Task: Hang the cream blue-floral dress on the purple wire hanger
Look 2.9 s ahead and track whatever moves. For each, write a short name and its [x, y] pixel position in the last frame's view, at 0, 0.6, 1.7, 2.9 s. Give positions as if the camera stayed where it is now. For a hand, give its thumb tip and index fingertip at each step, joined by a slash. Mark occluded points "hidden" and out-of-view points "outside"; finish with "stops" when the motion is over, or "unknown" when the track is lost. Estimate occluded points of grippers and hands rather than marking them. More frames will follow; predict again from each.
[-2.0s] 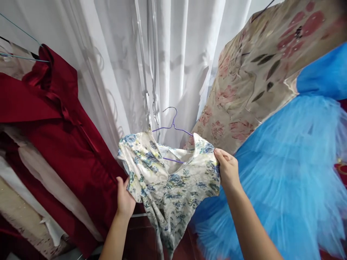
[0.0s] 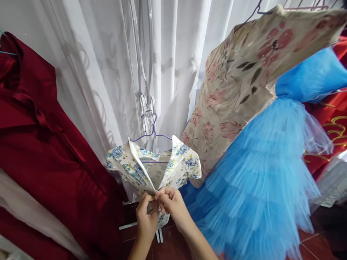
cream blue-floral dress: [155, 177] [158, 186] [154, 179] [168, 192]
left hand: [157, 200]/[157, 206] [162, 202]/[163, 203] [98, 163]/[100, 170] [135, 188]/[138, 193]
right hand: [156, 193]/[159, 202] [160, 147]/[158, 152] [159, 180]/[165, 186] [174, 136]/[167, 137]

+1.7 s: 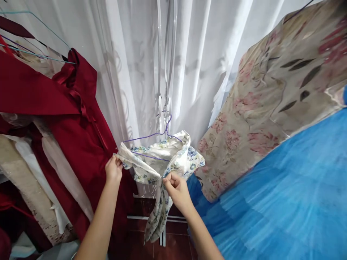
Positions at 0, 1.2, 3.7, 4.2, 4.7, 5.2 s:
cream blue-floral dress: [160, 177] [171, 192] [160, 194] [155, 189] [163, 185] [166, 180]
left hand: [116, 151]/[117, 157] [142, 180]/[144, 186] [151, 211]/[149, 202] [140, 205]/[130, 196] [165, 213]/[168, 214] [162, 151]/[165, 150]
right hand: [164, 178]/[169, 185] [187, 139]/[180, 139] [167, 199]/[167, 204] [163, 200]/[164, 209] [165, 156]/[166, 164] [165, 151]/[166, 157]

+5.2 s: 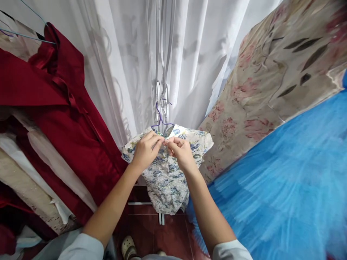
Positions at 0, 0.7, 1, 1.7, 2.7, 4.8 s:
cream blue-floral dress: [167, 170] [168, 170] [165, 199] [190, 175] [154, 167] hidden
left hand: [162, 141]/[165, 140] [131, 158]/[134, 161] [168, 166]/[167, 172] [168, 171]/[166, 178] [129, 169]/[127, 171] unknown
right hand: [166, 141]/[167, 147] [162, 169]/[164, 172] unknown

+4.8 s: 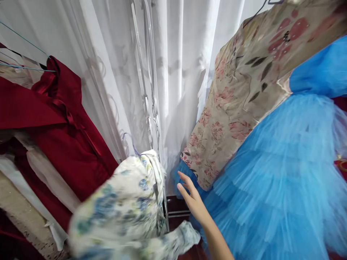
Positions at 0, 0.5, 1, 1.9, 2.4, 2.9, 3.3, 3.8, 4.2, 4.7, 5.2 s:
cream blue-floral dress: hidden [156, 187] [166, 187] [152, 185] [151, 181] [163, 171] [161, 162] [155, 162] [153, 166] [153, 161] [155, 162]
purple wire hanger: hidden [161, 138] [159, 144] [156, 144] stops
right hand: [181, 185]/[177, 173] [205, 161]/[197, 156] [209, 168]/[203, 167] [156, 190]/[159, 198] [160, 201]/[163, 208] [166, 196]/[167, 199] [162, 163]/[163, 168] [157, 148]/[156, 152] [157, 151]/[156, 154] [153, 146]/[157, 152] [157, 166]/[161, 170]

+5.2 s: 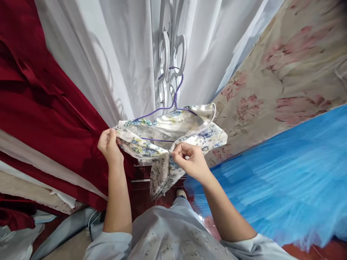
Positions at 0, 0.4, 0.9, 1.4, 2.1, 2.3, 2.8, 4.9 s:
cream blue-floral dress: [169, 148] [173, 160] [175, 180] [201, 198] [179, 164] [172, 156] [174, 149] [128, 174]
purple wire hanger: [171, 121] [171, 121] [171, 121] [171, 121] [171, 121] [169, 112] [178, 107] [134, 122]
left hand: [113, 129]/[115, 131] [111, 115]/[113, 117] [149, 158]/[150, 160] [185, 185]/[180, 185] [120, 143]/[122, 142] [112, 123]/[116, 123] [110, 114]/[116, 111] [191, 120]/[188, 123]
right hand: [173, 155]/[178, 160] [169, 169]/[175, 175] [181, 169]/[180, 172] [218, 175]/[221, 183] [205, 121]/[194, 117] [204, 120]/[197, 119] [210, 117]/[202, 115] unknown

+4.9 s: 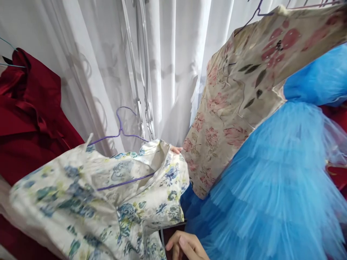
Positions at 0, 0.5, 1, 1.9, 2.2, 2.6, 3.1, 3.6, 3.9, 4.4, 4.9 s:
cream blue-floral dress: [111, 209] [151, 202] [147, 197] [151, 194] [147, 194] [143, 196] [148, 183] [150, 187] [151, 185] [155, 178] [162, 194]
purple wire hanger: [120, 155] [132, 154] [148, 153] stops

